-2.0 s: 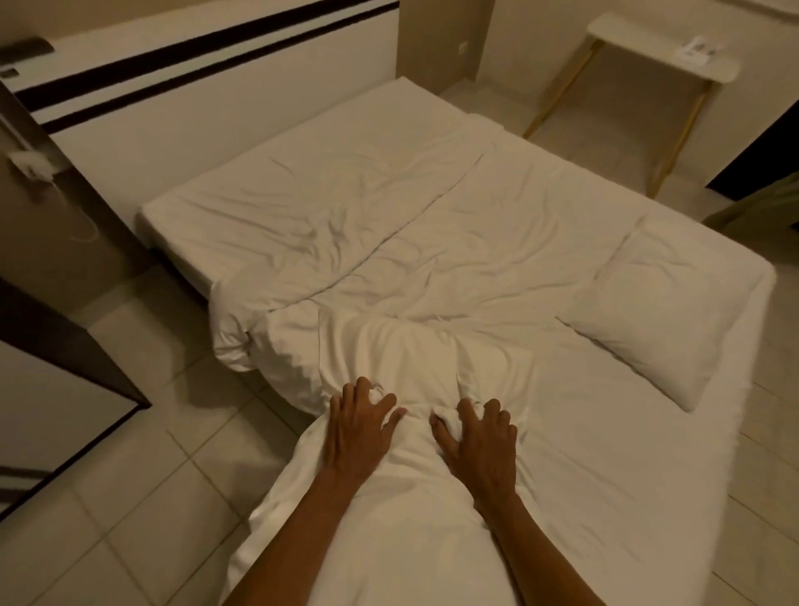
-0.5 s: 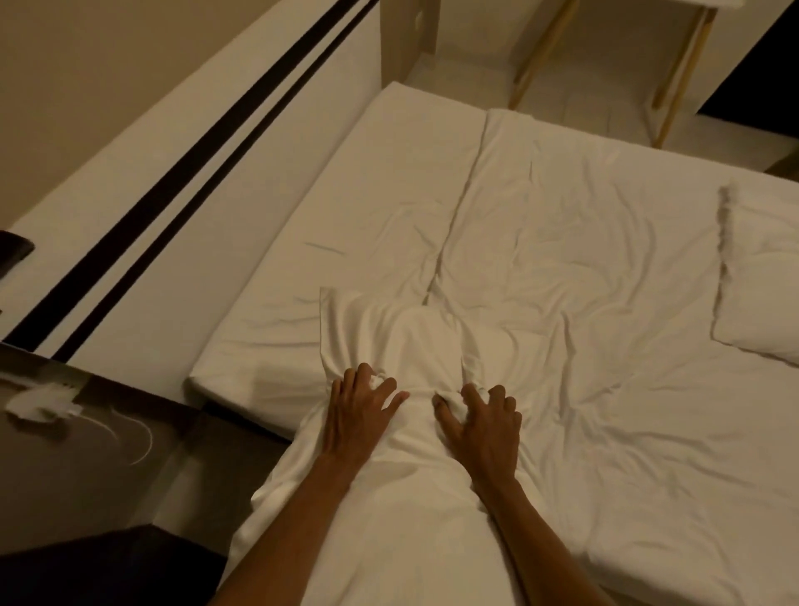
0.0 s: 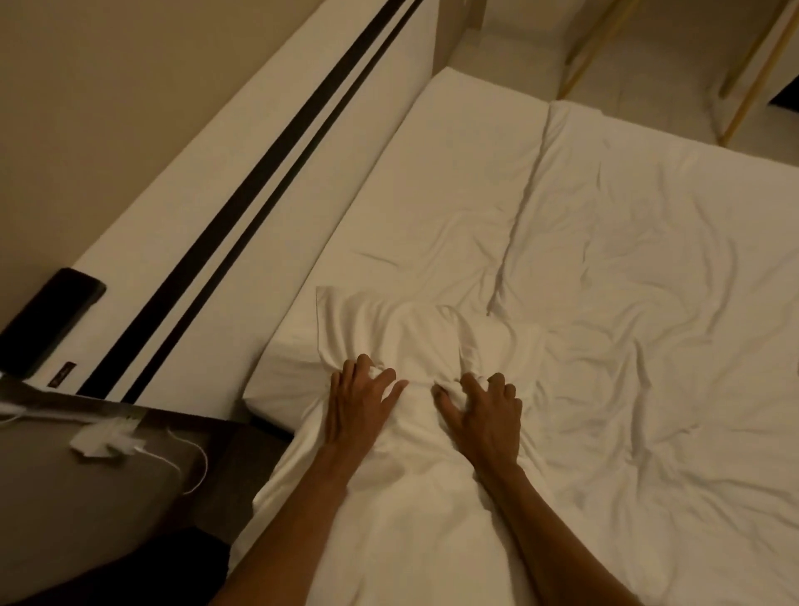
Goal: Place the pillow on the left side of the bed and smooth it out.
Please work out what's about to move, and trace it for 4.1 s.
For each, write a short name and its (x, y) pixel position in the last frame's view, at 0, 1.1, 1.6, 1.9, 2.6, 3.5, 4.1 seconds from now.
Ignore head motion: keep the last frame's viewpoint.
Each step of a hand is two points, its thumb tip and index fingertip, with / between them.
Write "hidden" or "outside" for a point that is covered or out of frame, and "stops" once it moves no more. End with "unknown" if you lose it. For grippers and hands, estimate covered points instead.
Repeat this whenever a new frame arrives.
white pillow: (406, 462) (396, 245) (387, 257) (381, 257) (376, 269) stops
left hand: (401, 377)/(386, 384) (378, 189)/(371, 187) (369, 235)/(351, 211) (364, 272)/(346, 244) (343, 293)/(318, 271) (347, 280)/(343, 260) (358, 251)/(351, 231)
right hand: (439, 391)/(464, 390) (402, 195)/(418, 197) (400, 241)/(425, 229) (388, 276)/(418, 261) (380, 301)/(412, 288) (390, 292)/(411, 277) (398, 259)/(420, 245)

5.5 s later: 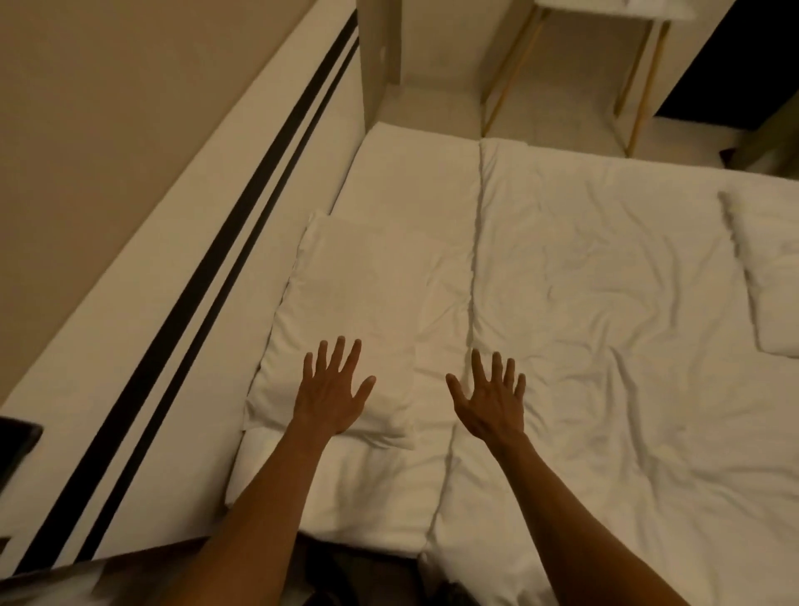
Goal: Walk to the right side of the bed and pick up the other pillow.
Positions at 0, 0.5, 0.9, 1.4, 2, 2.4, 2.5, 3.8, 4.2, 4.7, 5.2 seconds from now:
left hand: (371, 377)/(355, 339) (503, 431)/(479, 380) (621, 482)/(597, 423) outside outside outside outside outside outside outside outside
right hand: (452, 375)/(479, 348) (599, 436)/(626, 405) (752, 520)/(782, 494) outside outside outside outside outside outside outside outside

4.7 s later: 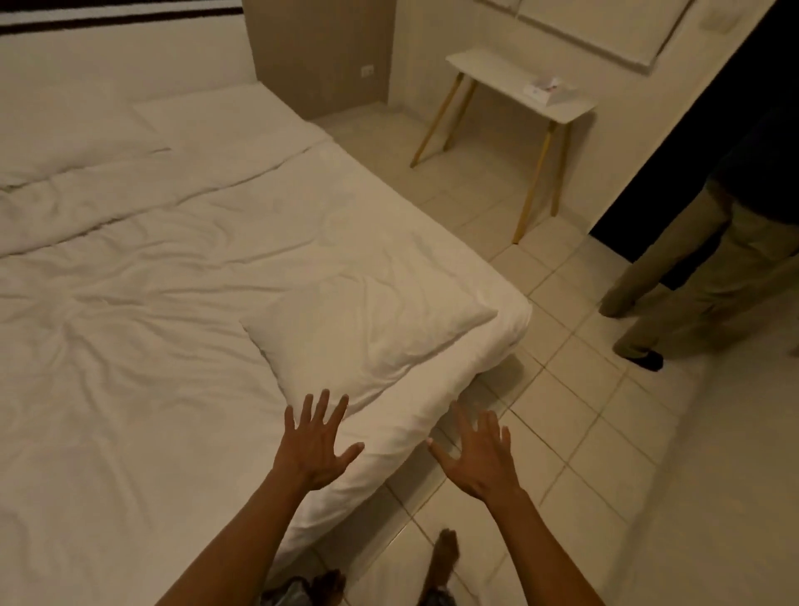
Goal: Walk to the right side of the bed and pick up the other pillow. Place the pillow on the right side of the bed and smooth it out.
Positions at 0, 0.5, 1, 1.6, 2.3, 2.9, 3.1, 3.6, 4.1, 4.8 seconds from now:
left hand: (366, 438)/(342, 390) (392, 372)/(348, 341) (380, 322)/(335, 299) (364, 315)/(331, 294) (358, 319)/(323, 306) (348, 316)/(325, 317) (348, 310)/(325, 315) (341, 302)/(325, 309) (336, 301)/(329, 316) (336, 301)/(324, 309)
right hand: (429, 436)/(457, 396) (443, 335)/(445, 300) (403, 283)/(396, 260) (385, 298)/(373, 267) (371, 306)/(367, 279) (364, 301)/(370, 294) (363, 298)/(372, 294) stops

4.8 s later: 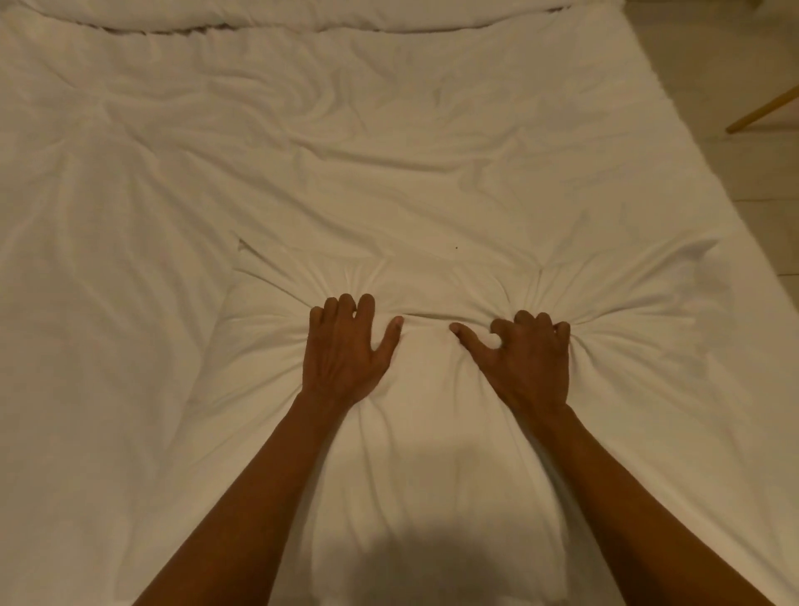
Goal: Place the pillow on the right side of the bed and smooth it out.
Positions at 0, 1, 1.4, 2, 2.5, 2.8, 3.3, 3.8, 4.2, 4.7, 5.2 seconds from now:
white pillow: (443, 419) hidden hidden hidden hidden hidden outside outside outside outside outside

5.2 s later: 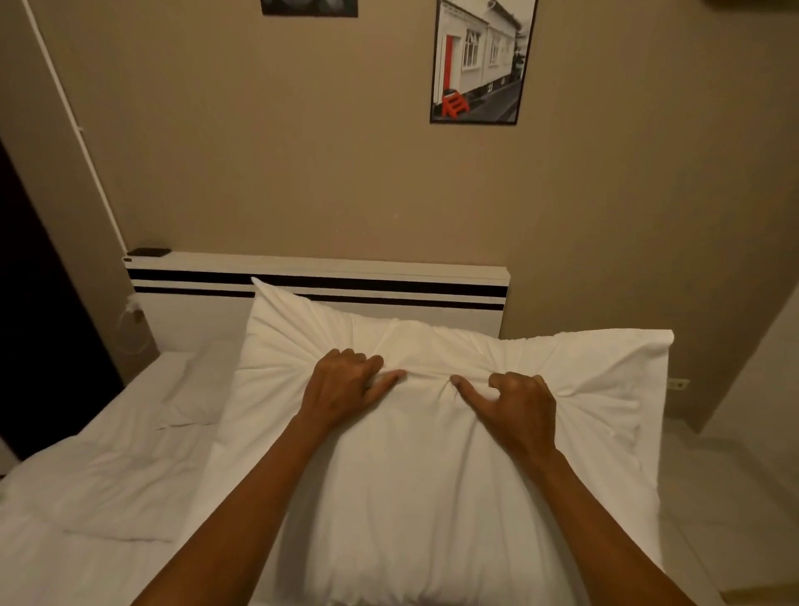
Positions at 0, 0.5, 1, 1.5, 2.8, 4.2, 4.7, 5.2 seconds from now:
white pillow: (431, 462) (370, 354) (383, 371) (427, 368) (412, 393) stops
left hand: (400, 369)/(362, 383) (355, 299)/(335, 307) (374, 314)/(358, 320) (405, 331)/(389, 339) (395, 361)/(387, 366) (393, 366)/(386, 363) (394, 388)/(369, 370) (390, 406)/(371, 386)
right hand: (458, 381)/(498, 409) (394, 309)/(424, 335) (407, 315)/(432, 339) (434, 334)/(454, 350) (417, 367)/(430, 376) (421, 372)/(433, 375) (426, 387)/(440, 372) (444, 397)/(460, 387)

